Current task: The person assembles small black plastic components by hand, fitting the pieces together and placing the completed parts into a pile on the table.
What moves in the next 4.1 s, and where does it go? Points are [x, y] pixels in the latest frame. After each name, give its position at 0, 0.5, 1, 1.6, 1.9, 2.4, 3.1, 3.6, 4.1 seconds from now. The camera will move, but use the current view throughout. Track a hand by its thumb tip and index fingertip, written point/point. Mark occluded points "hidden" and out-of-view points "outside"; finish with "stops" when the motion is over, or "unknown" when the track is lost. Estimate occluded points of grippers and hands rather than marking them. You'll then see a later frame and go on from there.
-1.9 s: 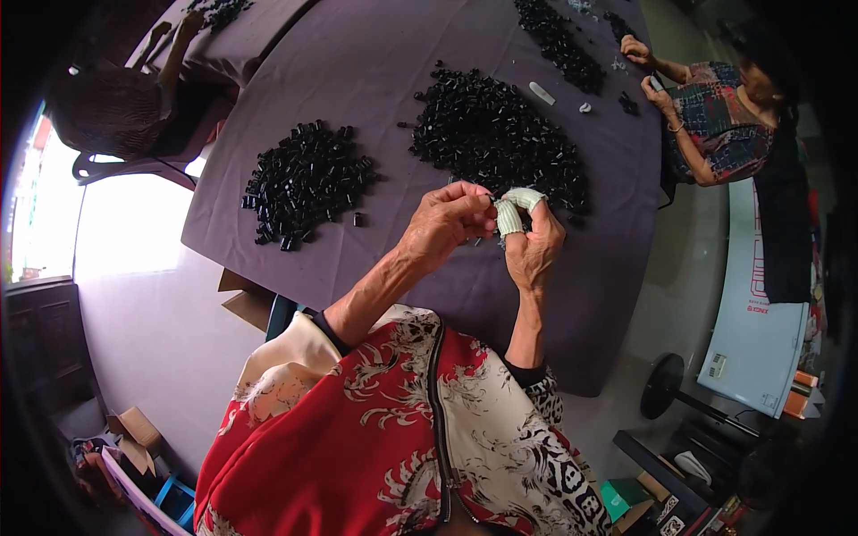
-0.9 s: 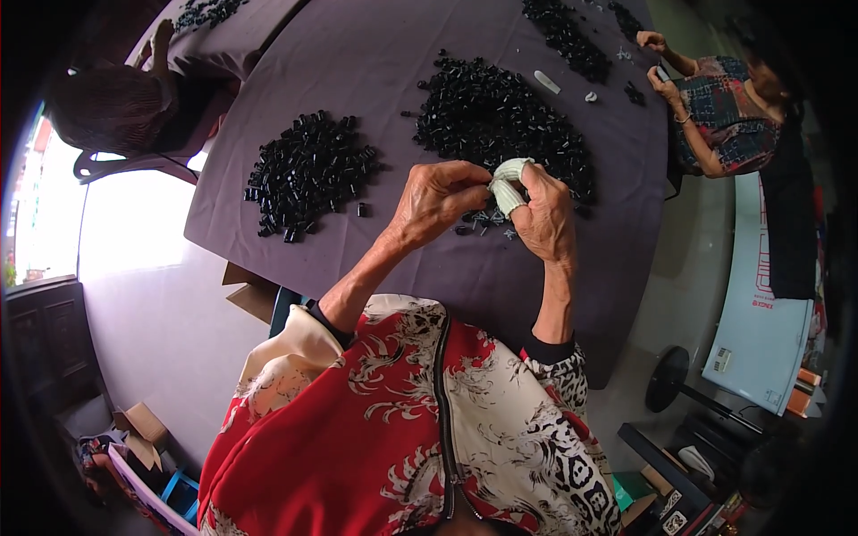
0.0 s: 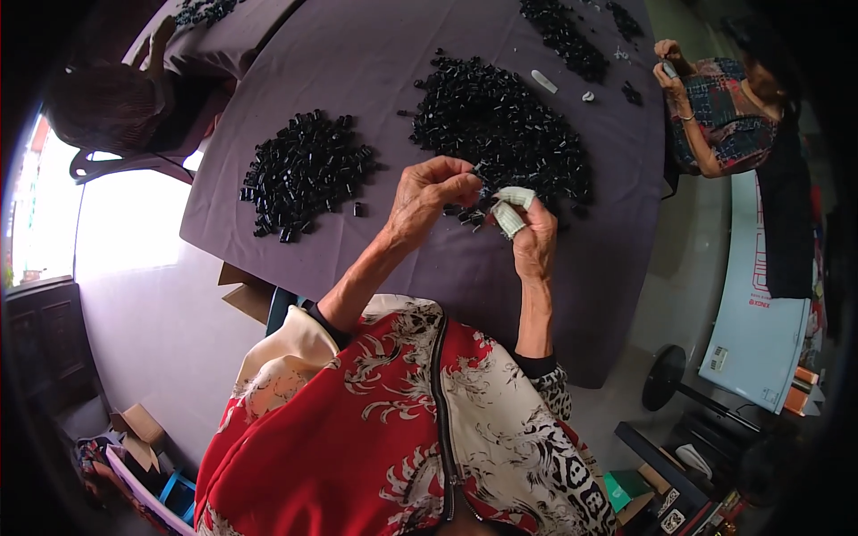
small black plastic insert: [480, 180] [491, 185] [497, 186] [503, 195] [505, 196] [503, 196] [493, 191] hidden hidden
black plastic cap: [493, 200] [497, 193] [504, 193] [512, 189] [510, 193] [507, 195] [502, 192] [503, 212] [494, 236]
left hand: [472, 176]/[476, 176] [486, 187]/[488, 185] [489, 190]/[491, 189] [495, 203]/[495, 200] [497, 205]/[497, 204] [496, 205]/[496, 204] [485, 188]/[489, 197] [498, 202]/[499, 209] [487, 230]/[489, 238]
right hand: [499, 210]/[495, 197] [504, 204]/[508, 187] [508, 205]/[515, 190] [534, 199]/[518, 177] [538, 205]/[514, 181] [532, 202]/[511, 182] [505, 199]/[506, 177] [500, 212]/[505, 200] [484, 238]/[499, 234]

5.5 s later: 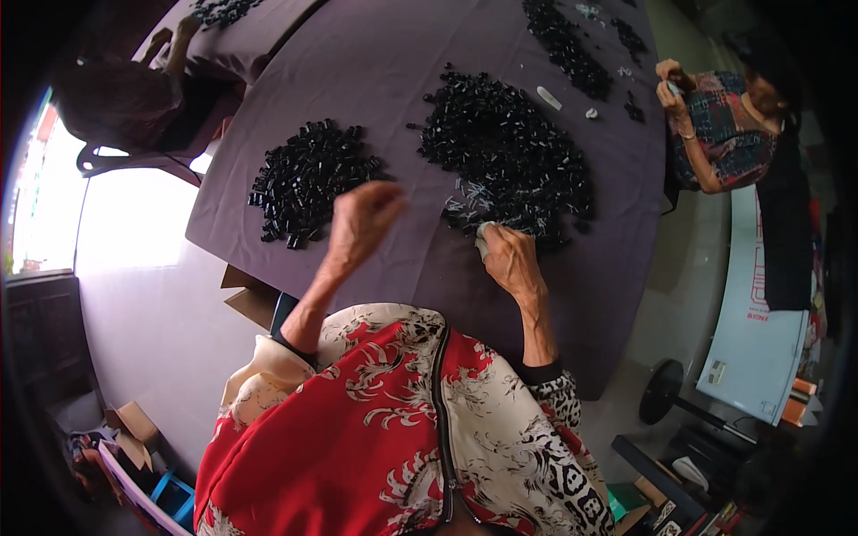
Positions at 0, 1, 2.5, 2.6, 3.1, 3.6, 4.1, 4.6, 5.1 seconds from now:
small black plastic insert: hidden [489, 253] [495, 215] [495, 215] [494, 206] [489, 203] [493, 212] [490, 202] [473, 182]
left hand: [403, 205]/[399, 193] [457, 238]/[456, 243] [486, 219]/[489, 211] [488, 219]/[491, 210] [487, 212]/[489, 198] [485, 206]/[488, 195] [487, 217]/[493, 205] [482, 208]/[487, 197] [467, 186]/[469, 180]
right hand: [492, 242]/[489, 239] [496, 250]/[492, 245] [513, 225]/[508, 208] [513, 226]/[505, 207] [516, 225]/[506, 204] [511, 220]/[509, 207] [505, 217]/[511, 209] [505, 210]/[505, 196] [469, 226]/[469, 221]

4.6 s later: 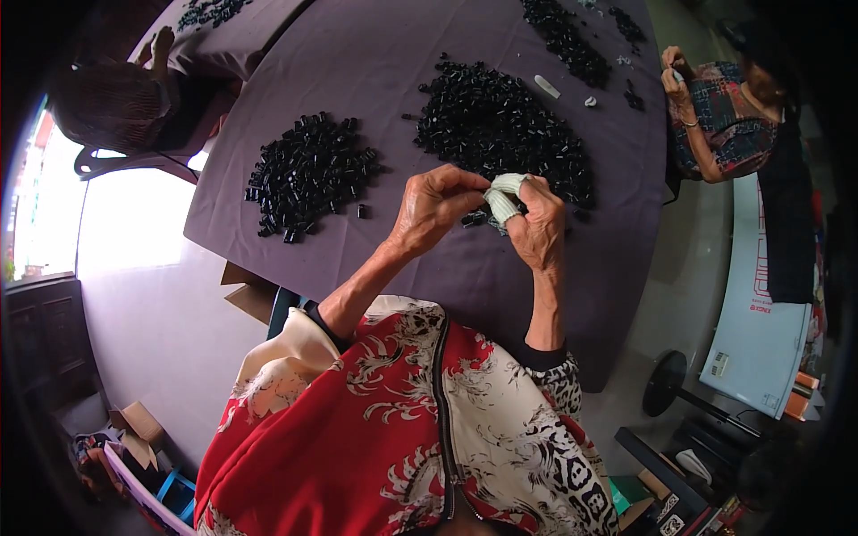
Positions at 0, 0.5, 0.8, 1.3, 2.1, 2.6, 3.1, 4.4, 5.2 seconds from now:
small black plastic insert: [487, 192] [469, 172] [482, 179] [524, 177] [527, 182] [520, 184] hidden hidden hidden
black plastic cap: hidden hidden [501, 195] [548, 175] [534, 178] [522, 181] [510, 198] [485, 249] hidden
left hand: [479, 198]/[484, 187] [463, 176]/[465, 170] [475, 183]/[476, 176] [522, 184]/[523, 175] [527, 189]/[525, 176] [520, 190]/[519, 182] [502, 192]/[502, 195] [480, 241]/[479, 245] [408, 193]/[405, 180]
right hand: [502, 199]/[502, 185] [467, 217]/[467, 212] [508, 198]/[506, 185] [563, 182]/[550, 165] [546, 192]/[542, 169] [536, 190]/[531, 170] [506, 208]/[514, 188] [470, 249]/[490, 244] [545, 228]/[548, 224]

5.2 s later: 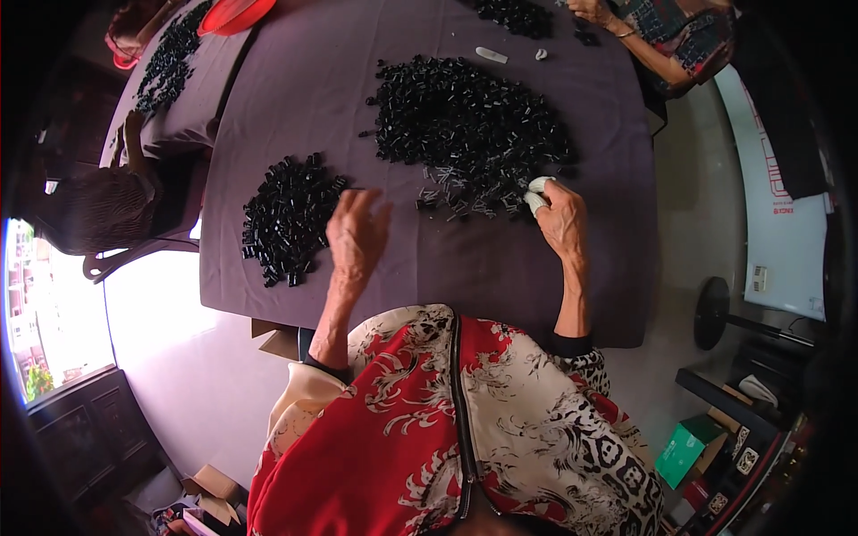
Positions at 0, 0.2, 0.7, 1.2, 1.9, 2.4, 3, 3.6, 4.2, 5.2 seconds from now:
small metal springs: hidden hidden hidden hidden hidden hidden hidden hidden [422, 200] [445, 201]
left hand: [386, 206]/[379, 195] [446, 233]/[444, 218] [456, 239]/[454, 224] [441, 217]/[435, 199] [456, 242]/[458, 225] [422, 205]/[421, 189] [412, 198]/[414, 190] [406, 205]/[406, 193] [418, 206]/[416, 201] [440, 208]/[443, 208]
right hand: [533, 196]/[535, 190] [541, 206]/[544, 200] [491, 182]/[494, 171] [450, 176]/[443, 163] [501, 185]/[488, 175] [475, 203]/[467, 200] [472, 192]/[465, 184] [470, 199]/[458, 187] [459, 205]/[452, 198] [465, 204]/[456, 195]

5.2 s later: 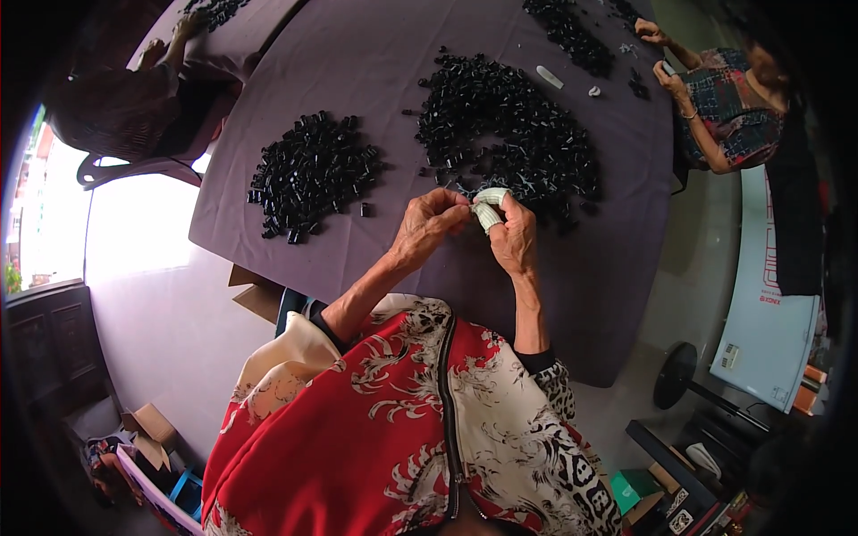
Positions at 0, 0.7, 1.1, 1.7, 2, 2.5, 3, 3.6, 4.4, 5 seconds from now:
small black plastic insert: [473, 202] [484, 200] [485, 192] [487, 196] [492, 190] [486, 192] [488, 193] [490, 193] [493, 192] [496, 188]
small metal springs: [469, 202] [450, 180] [482, 192] [486, 197] [487, 191] [485, 193] [487, 193] [487, 194] [490, 190] [493, 187]
left hand: [464, 208]/[465, 208] [441, 182]/[440, 176] [474, 194]/[478, 189] [480, 199]/[483, 191] [479, 193]/[482, 190] [477, 192]/[483, 188] [478, 194]/[484, 192] [480, 191]/[482, 190] [483, 188]/[486, 188] [487, 188]/[489, 187]
right hand: [488, 211]/[482, 200] [495, 205]/[488, 192] [497, 196]/[493, 183] [502, 200]/[502, 189] [503, 200]/[501, 182] [498, 201]/[495, 189] [500, 208]/[498, 195] [501, 209]/[499, 192] [505, 202]/[499, 190] [504, 203]/[498, 189]

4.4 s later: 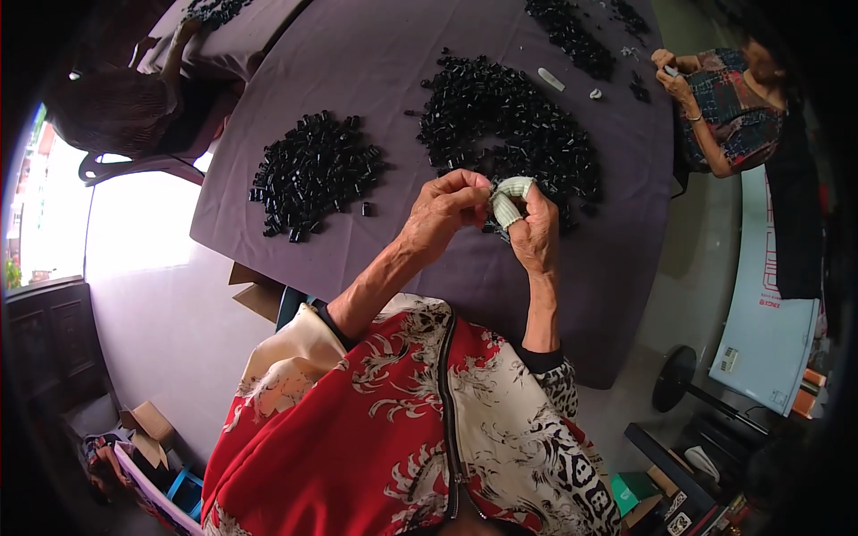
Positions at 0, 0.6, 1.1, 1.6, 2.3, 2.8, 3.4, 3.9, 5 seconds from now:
left hand: [484, 188]/[486, 187] [487, 188]/[490, 187] [488, 196]/[495, 189] [481, 198]/[485, 190] [482, 196]/[483, 203] [484, 192]/[485, 195] [469, 183]/[472, 196] [464, 187]/[478, 180] [473, 187]/[481, 184]

